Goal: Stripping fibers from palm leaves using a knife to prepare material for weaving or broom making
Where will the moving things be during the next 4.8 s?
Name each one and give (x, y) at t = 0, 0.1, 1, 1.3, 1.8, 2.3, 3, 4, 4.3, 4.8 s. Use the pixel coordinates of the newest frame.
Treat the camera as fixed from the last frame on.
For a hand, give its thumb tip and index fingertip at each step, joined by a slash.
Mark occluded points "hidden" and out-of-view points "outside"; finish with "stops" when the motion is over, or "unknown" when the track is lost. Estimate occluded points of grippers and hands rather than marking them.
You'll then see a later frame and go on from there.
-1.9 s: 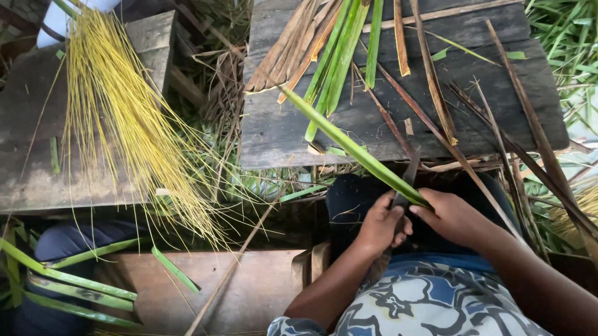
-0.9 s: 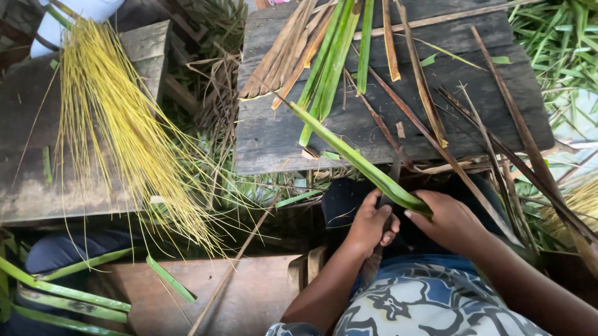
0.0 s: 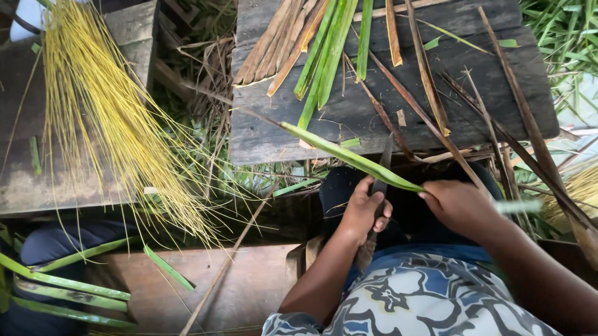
long pointed knife: (379, 187) (384, 188) (386, 188) (379, 185) (389, 186) (388, 188) (394, 191) (389, 191) stops
palm leaflet with thin midrib: (353, 159) (359, 161) (361, 151) (361, 158) (366, 154) (369, 160) (372, 161) (378, 169) (380, 169) (385, 175)
left hand: (380, 194)/(380, 179) (384, 195)/(384, 180) (385, 196)/(382, 178) (380, 193)/(375, 176) (390, 198)/(386, 179) (388, 198)/(385, 180) (393, 200)/(398, 191) (389, 199)/(393, 188) (391, 203)/(390, 184) (388, 202)/(387, 182)
right hand: (422, 196)/(429, 200) (426, 195)/(430, 182) (401, 190)/(408, 198) (410, 195)/(410, 190) (404, 193)/(407, 193) (411, 198)/(415, 196) (413, 199)/(424, 203) (418, 205)/(428, 209) (410, 201)/(418, 206) (406, 205)/(416, 206)

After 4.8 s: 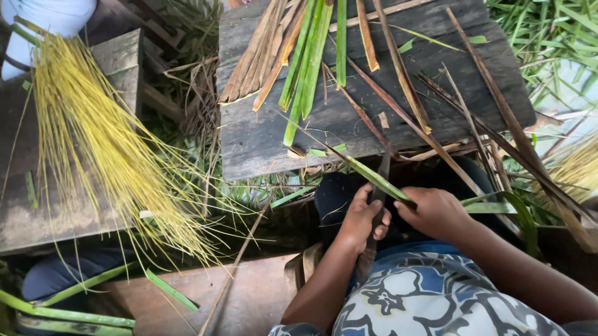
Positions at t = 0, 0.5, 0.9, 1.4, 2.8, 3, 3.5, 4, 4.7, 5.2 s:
long pointed knife: (378, 192) (370, 191) (378, 192) (367, 190) (305, 182) (329, 181) (338, 178) (342, 180) (378, 194) (394, 206)
palm leaflet with thin midrib: (374, 176) (377, 179) (380, 178) (381, 183) (458, 117) (423, 136) (416, 149) (429, 153) (374, 142) (350, 156)
long green leaf strip: hidden hidden hidden hidden (452, 103) (413, 114) (385, 107) (395, 99) (437, 130) (437, 130)
left hand: (379, 203)/(377, 184) (372, 196)/(368, 178) (378, 200)/(376, 180) (367, 196)/(363, 176) (308, 183)/(299, 165) (332, 187)/(330, 171) (345, 184)/(341, 177) (349, 189)/(347, 177) (374, 205)/(377, 183) (389, 216)/(395, 186)
right hand: (397, 204)/(406, 204) (405, 203)/(415, 203) (402, 199)/(406, 197) (401, 198)/(402, 193) (443, 133)/(458, 125) (438, 115)/(407, 126) (391, 134)/(393, 130) (391, 111)/(409, 80) (426, 189)/(420, 185) (406, 198)/(418, 209)

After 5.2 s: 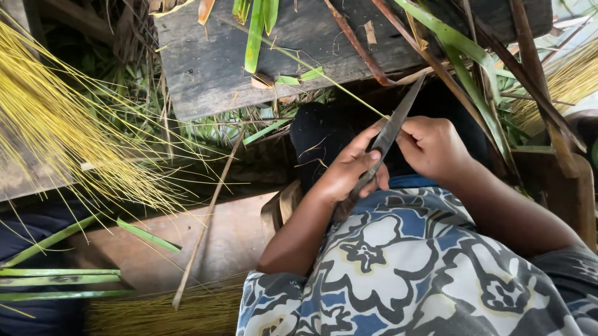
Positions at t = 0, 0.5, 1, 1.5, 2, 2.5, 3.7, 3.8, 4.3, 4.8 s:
long pointed knife: (383, 142) (375, 139) (375, 136) (383, 140) (347, 127) (363, 133) (336, 118) (337, 117) (327, 117) (310, 116)
palm leaflet with thin midrib: (332, 82) (336, 78) (334, 83) (335, 86) (333, 100) (341, 92) (355, 113) (355, 113) (372, 123) (387, 129)
left hand: (377, 154)/(385, 118) (367, 151)/(376, 116) (368, 152)/(375, 114) (374, 159)/(382, 122) (342, 142)/(345, 108) (358, 150)/(361, 111) (334, 139)/(335, 103) (334, 139)/(334, 104) (327, 135)/(323, 102) (313, 129)/(304, 97)
right hand: (396, 132)/(409, 144) (393, 137)/(403, 161) (391, 141)/(401, 166) (397, 144)/(404, 167) (400, 144)/(408, 167) (403, 150)/(395, 150) (445, 186)/(438, 173) (448, 185)/(441, 173) (473, 190)/(463, 173) (487, 191)/(482, 179)

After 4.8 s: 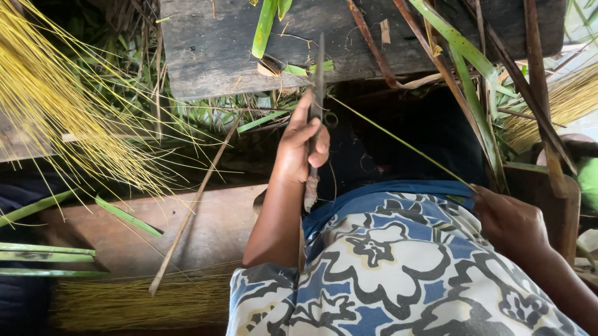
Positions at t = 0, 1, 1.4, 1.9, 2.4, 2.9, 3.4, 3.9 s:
long pointed knife: (316, 110) (399, 153) (398, 159) (393, 152) (395, 155) (369, 135) (368, 133) (365, 128)
palm leaflet with thin midrib: (388, 133) (350, 89) (344, 104) (357, 84) (363, 96) (364, 112) (370, 119) (375, 125)
left hand: (318, 124)/(311, 90) (384, 168)/(397, 135) (383, 174)/(403, 141) (381, 166)/(394, 133) (381, 170)/(398, 137) (360, 150)/(368, 115) (360, 149)/(366, 114) (358, 145)/(362, 110)
right hand: (479, 203)/(476, 191) (404, 151)/(398, 162) (406, 157)/(404, 165) (399, 150)/(397, 164) (400, 153)/(395, 162) (408, 163)/(401, 170) (406, 172)/(397, 158) (416, 179)/(409, 177)

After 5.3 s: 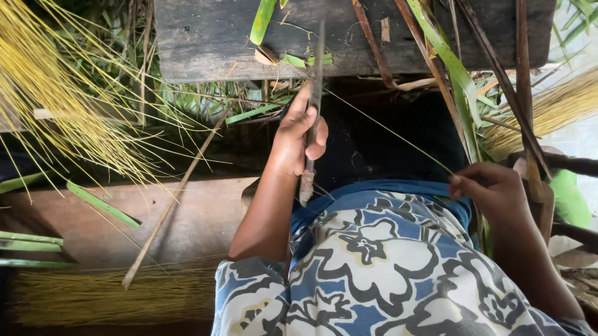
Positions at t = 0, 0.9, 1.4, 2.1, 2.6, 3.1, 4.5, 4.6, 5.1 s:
long pointed knife: (315, 101) (373, 134) (368, 132) (377, 137) (390, 144) (383, 137) (383, 138) (381, 136) (355, 133)
palm leaflet with thin midrib: (385, 128) (431, 86) (348, 88) (333, 74) (341, 74) (343, 65) (339, 70) (338, 70) (350, 77)
left hand: (314, 111)/(319, 82) (367, 148)/(379, 121) (364, 141)/(372, 109) (370, 150)/(381, 113) (380, 159)/(392, 122) (375, 152)/(385, 117) (376, 151)/(383, 120) (374, 150)/(381, 119) (355, 133)/(361, 103)
right hand: (453, 181)/(452, 186) (424, 124)/(419, 125) (411, 147)/(407, 140) (405, 139)/(399, 132) (401, 135)/(399, 147) (401, 138)/(394, 140) (394, 138)/(395, 137) (394, 140)/(395, 137) (405, 142)/(405, 137)

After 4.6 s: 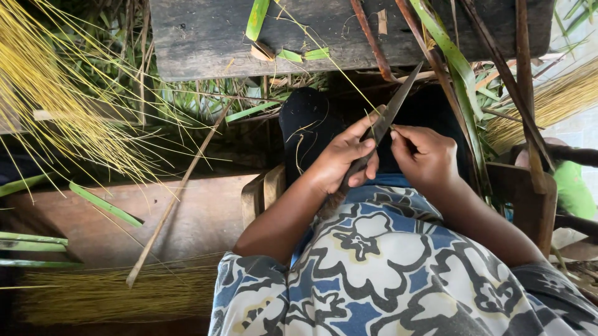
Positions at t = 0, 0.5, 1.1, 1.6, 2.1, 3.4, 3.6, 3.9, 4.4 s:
long pointed knife: (379, 129) (354, 126) (359, 119) (388, 134) (371, 121) (387, 133) (384, 131) (370, 123) (347, 111)
palm leaflet with thin midrib: (335, 63) (347, 69) (339, 78) (346, 64) (344, 72) (340, 70) (337, 71) (332, 75) (328, 83)
left hand: (372, 143)/(379, 111) (353, 126)/(358, 95) (360, 129)/(362, 96) (380, 150)/(386, 112) (366, 135)/(370, 102) (377, 150)/(386, 113) (375, 147)/(383, 112) (365, 136)/(371, 104) (346, 121)/(349, 90)
right hand: (393, 132)/(393, 129) (403, 134)/(404, 129) (413, 142)/(410, 137) (400, 127)/(404, 141) (397, 132)/(392, 132) (399, 121)/(391, 113) (393, 121)/(393, 112) (389, 127)/(385, 124) (400, 139)/(399, 134)

